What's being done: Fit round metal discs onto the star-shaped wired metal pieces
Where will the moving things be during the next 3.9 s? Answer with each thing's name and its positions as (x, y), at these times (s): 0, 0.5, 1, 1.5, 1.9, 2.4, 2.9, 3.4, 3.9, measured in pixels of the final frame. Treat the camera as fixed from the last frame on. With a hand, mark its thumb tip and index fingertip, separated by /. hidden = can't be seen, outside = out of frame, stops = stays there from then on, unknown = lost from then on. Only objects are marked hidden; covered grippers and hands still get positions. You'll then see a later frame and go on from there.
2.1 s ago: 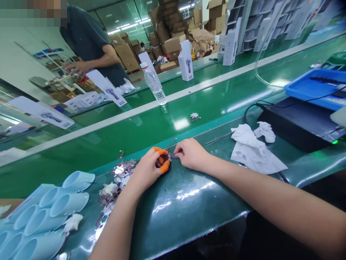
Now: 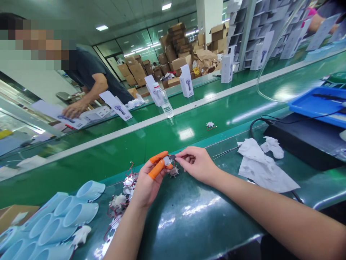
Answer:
left hand: (164, 161)/(166, 154) (164, 161)/(166, 154) (165, 162)/(167, 154) (166, 162)/(167, 154) (166, 162)/(168, 154) (169, 162)/(169, 154) (166, 162)/(168, 154) (169, 162)/(169, 155) (170, 168)/(172, 157)

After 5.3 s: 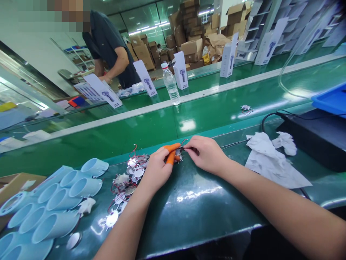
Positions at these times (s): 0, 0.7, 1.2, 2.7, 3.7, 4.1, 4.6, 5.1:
left hand: (175, 155)/(181, 146) (178, 151)/(178, 144) (181, 151)/(178, 144) (179, 150)/(175, 142) stops

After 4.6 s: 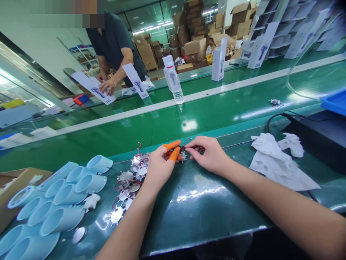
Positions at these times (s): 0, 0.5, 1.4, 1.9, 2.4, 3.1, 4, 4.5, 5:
small flat metal blade: (183, 148) (183, 149) (184, 152) (185, 152) (182, 149) (191, 139) hidden hidden hidden
star-shaped wired metal piece: (183, 156) (183, 156) (183, 156) (183, 156) (183, 156) (183, 156) (185, 151) (190, 121) (190, 121)
left hand: (182, 149)/(180, 142) (183, 149)/(178, 142) (172, 146)/(171, 139) (173, 147)/(172, 139) (173, 148)/(174, 141) outside (184, 151)/(181, 143) (162, 143)/(159, 141) (161, 140)/(157, 133)
right hand: (188, 150)/(185, 151) (187, 150)/(185, 152) (186, 150)/(184, 151) (186, 148)/(184, 151) (187, 151)/(183, 153) (194, 139)/(191, 141) (202, 134)/(199, 135) stops

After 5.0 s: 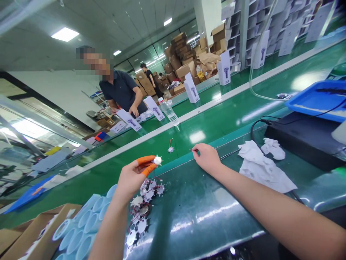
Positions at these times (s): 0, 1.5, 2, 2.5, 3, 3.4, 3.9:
small flat metal blade: hidden (190, 156) (190, 157) (185, 172) stops
star-shaped wired metal piece: (157, 160) (183, 175) (182, 177) (181, 175) (183, 176) (184, 179) (181, 177)
left hand: (158, 166)/(155, 160) (183, 178)/(184, 171) (181, 180)/(184, 172) (182, 179)/(180, 171) (182, 179)/(181, 171) (181, 182)/(185, 174) (174, 174)/(172, 163)
right hand: (195, 151)/(193, 152) (191, 157)/(192, 156) (191, 158)/(193, 156) (186, 173)/(187, 172) (186, 172)/(187, 171) (187, 178)/(188, 177) (185, 175)/(188, 174)

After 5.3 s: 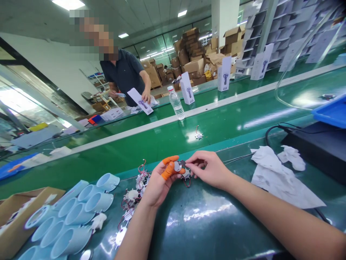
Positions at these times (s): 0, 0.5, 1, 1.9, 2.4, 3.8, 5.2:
small flat metal blade: (183, 164) (182, 164) (182, 164) (181, 167) (182, 165) (186, 168) (194, 153)
round metal disc: (177, 166) (178, 166) (177, 165) (174, 165) (173, 164) (170, 161) hidden
left hand: (175, 164)/(178, 158) (176, 164)/(178, 158) (181, 167)/(180, 160) (181, 169)/(177, 162) (179, 167)/(175, 161) (175, 163)/(172, 156) unknown
right hand: (186, 165)/(186, 166) (186, 165)/(186, 166) (188, 166)/(185, 168) (187, 167)/(187, 168) (186, 167)/(187, 167) (189, 163)/(187, 165) (195, 152)/(193, 152)

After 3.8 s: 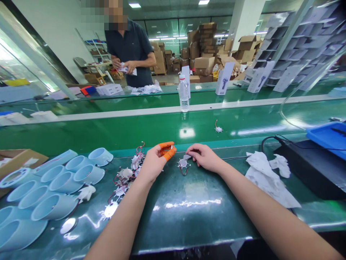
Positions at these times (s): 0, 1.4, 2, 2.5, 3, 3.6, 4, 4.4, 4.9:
small flat metal blade: (187, 157) (196, 145) (197, 145) (196, 144) (198, 142) (196, 142) (195, 142) (193, 144) (191, 148)
star-shaped wired metal piece: (183, 164) (183, 164) (182, 134) (193, 132) stops
star-shaped wired metal piece with disc: hidden (159, 169) (159, 169) (157, 170) (188, 158) (178, 160) (183, 156) stops
right hand: (189, 153)/(186, 155) (196, 145)/(194, 145) (196, 145)/(193, 145) (196, 144)/(194, 145) (197, 143)/(194, 143) (197, 143)/(195, 143) (197, 142)/(195, 143) (196, 143)/(195, 144) (196, 148)/(193, 146)

